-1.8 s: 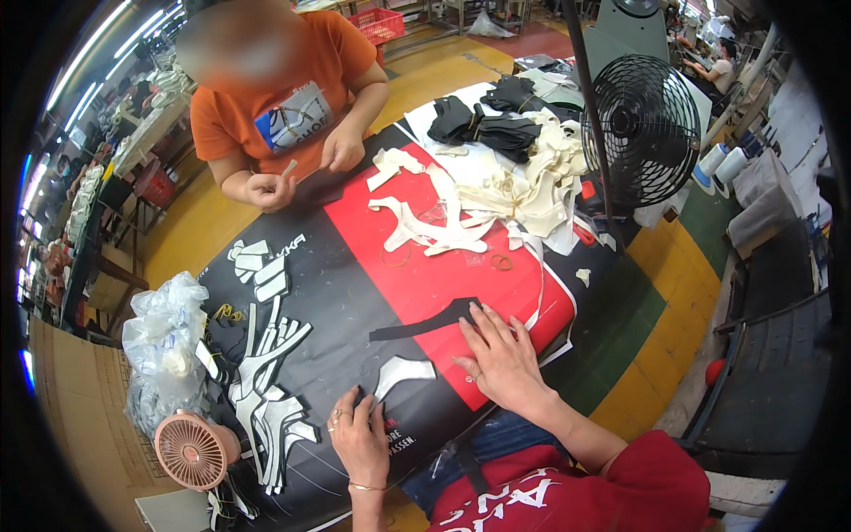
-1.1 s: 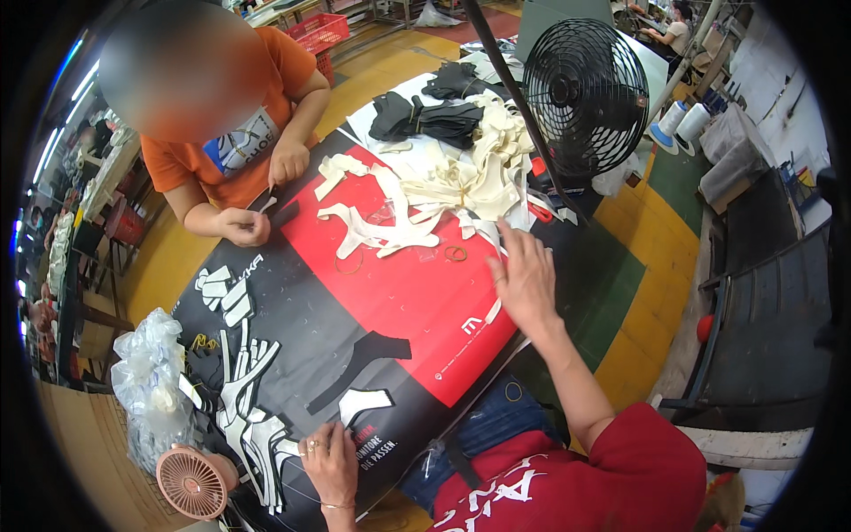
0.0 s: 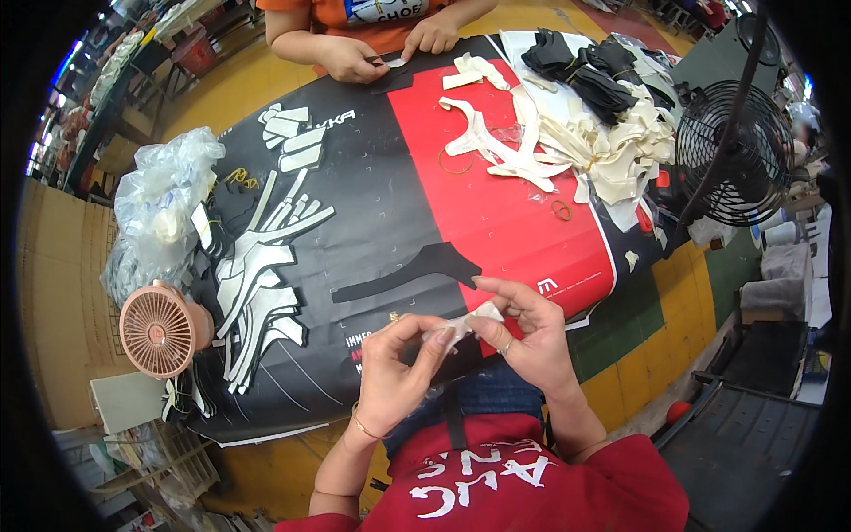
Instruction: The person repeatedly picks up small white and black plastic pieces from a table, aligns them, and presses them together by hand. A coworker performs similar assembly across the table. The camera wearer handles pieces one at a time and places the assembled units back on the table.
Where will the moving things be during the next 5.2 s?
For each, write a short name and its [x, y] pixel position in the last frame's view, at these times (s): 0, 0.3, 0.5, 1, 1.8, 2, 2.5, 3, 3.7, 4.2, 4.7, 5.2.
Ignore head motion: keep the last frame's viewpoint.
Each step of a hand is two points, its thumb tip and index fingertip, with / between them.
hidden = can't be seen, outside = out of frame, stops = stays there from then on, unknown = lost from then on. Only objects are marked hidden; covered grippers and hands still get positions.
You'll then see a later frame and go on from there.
white curved piece: [459, 327] [451, 325] [452, 304] [443, 292] [437, 266] [438, 266] [446, 265] [449, 267] [449, 266] [443, 264] [425, 270] [421, 277]
left hand: [446, 328]/[447, 329] [441, 324]/[442, 318] [445, 322]/[441, 305] [431, 298]/[429, 287] [425, 275]/[415, 264] [426, 274]/[416, 265] [429, 282]/[435, 258] [431, 285]/[437, 258] [456, 273]/[437, 259] [455, 271]/[431, 242] [400, 293]/[389, 270] [398, 294]/[389, 277]
right hand: [468, 333]/[479, 271] [476, 312]/[488, 289] [479, 305]/[494, 280] [462, 295]/[472, 257] [458, 271]/[477, 242] [458, 271]/[477, 239] [466, 270]/[487, 231] [475, 276]/[492, 238] [477, 282]/[494, 254] [474, 302]/[480, 269] [433, 322]/[436, 263] [432, 323]/[427, 273]

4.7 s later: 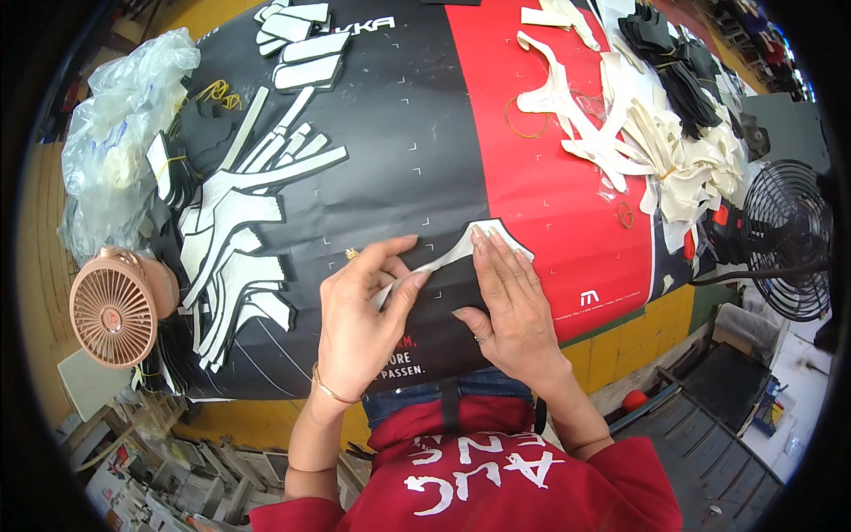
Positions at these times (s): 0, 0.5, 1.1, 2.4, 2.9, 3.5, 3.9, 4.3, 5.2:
black curved piece: [455, 253] [440, 256] [423, 264] [406, 273] [409, 273] [429, 272] [437, 278] [438, 312] [216, 305]
white curved piece: [457, 250] [448, 255] [441, 260] [436, 262] [436, 262] [424, 257] [416, 256] [426, 284] [248, 276]
left hand: [421, 275]/[410, 243] [416, 274]/[408, 249] [386, 293]/[373, 264] [361, 287]/[331, 257] [351, 295]/[328, 264] [383, 331]/[354, 276] [372, 306]/[347, 264] [413, 299]/[406, 274] [267, 304]/[230, 269]
right hand: [454, 312]/[472, 244] [449, 310]/[456, 251] [421, 320]/[428, 258] [421, 320]/[416, 266] [421, 319]/[414, 267] [401, 315]/[401, 264] [449, 264]/[479, 224] [451, 288]/[470, 257] [270, 263]/[267, 221]

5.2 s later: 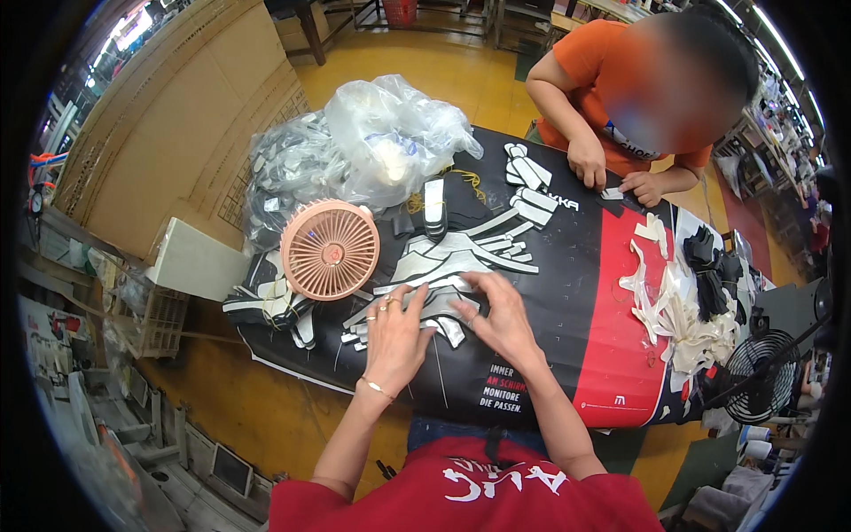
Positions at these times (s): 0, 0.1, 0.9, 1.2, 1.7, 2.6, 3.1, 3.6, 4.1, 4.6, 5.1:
stack of white-on-black curved pieces: [433, 317] [441, 306] [436, 314] [429, 321] [434, 321] [426, 312] [433, 310] [430, 322] [431, 339] [427, 374] [424, 374]
single white-on-black curved piece: hidden hidden hidden hidden hidden hidden hidden hidden [414, 312] [414, 312] [425, 328]
left hand: [434, 326]/[427, 290] [444, 323]/[425, 283] [455, 363]/[424, 309] [437, 343]/[411, 302] [444, 343]/[410, 279] [430, 333]/[410, 301] [430, 353]/[412, 303] [422, 334]/[402, 295] [426, 353]/[420, 329] [421, 364]/[422, 347] [418, 368]/[422, 356]
right hand: [461, 303]/[471, 278] [469, 280]/[484, 257] [446, 319]/[461, 301] [432, 276]/[447, 267] [465, 325]/[478, 309] [458, 309]/[461, 293] [449, 328]/[465, 294] [441, 346]/[449, 316] [449, 362]/[457, 328] [445, 394]/[439, 360] [447, 351]/[459, 327]

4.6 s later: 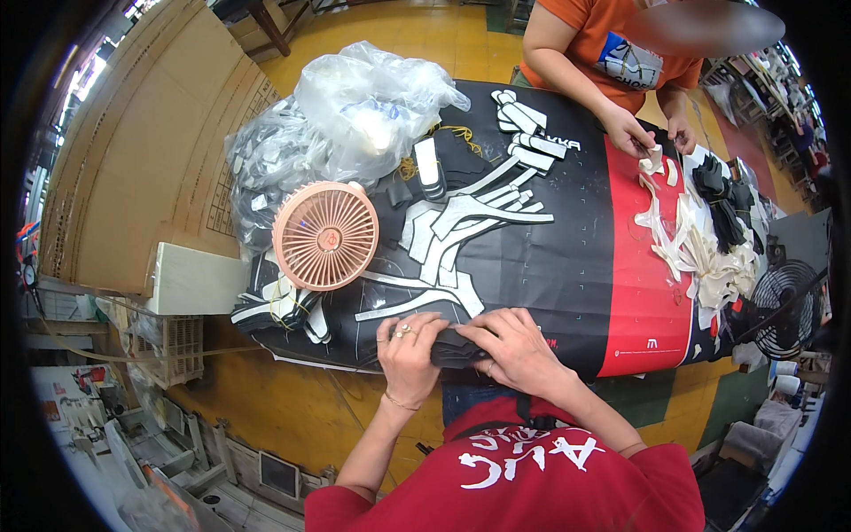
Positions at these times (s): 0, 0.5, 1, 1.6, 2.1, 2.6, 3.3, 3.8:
stack of white-on-black curved pieces: [452, 347] [448, 346] [449, 351] [441, 340] [457, 319] [458, 315] [450, 293] [464, 316]
bunch of white-on-black curved pieces: [459, 214] [459, 214] [459, 214] [459, 214] [460, 213] [475, 249] [464, 257] [504, 278]
single white-on-black curved piece: [428, 283] [442, 298] [443, 309] [449, 320] hidden hidden hidden hidden
left hand: [445, 336]/[443, 319] [442, 341]/[444, 327] [441, 347]/[439, 336] [441, 332]/[440, 307] [451, 322]/[459, 301] [451, 315]/[452, 299] [444, 294]/[439, 281] [463, 301]/[457, 287]
right hand: [475, 364]/[462, 329] [469, 318]/[477, 291] [462, 328]/[463, 296] [457, 324]/[462, 301] [478, 240]/[466, 189] [480, 276]/[486, 230] [465, 272]/[477, 249] [535, 287]/[527, 260]

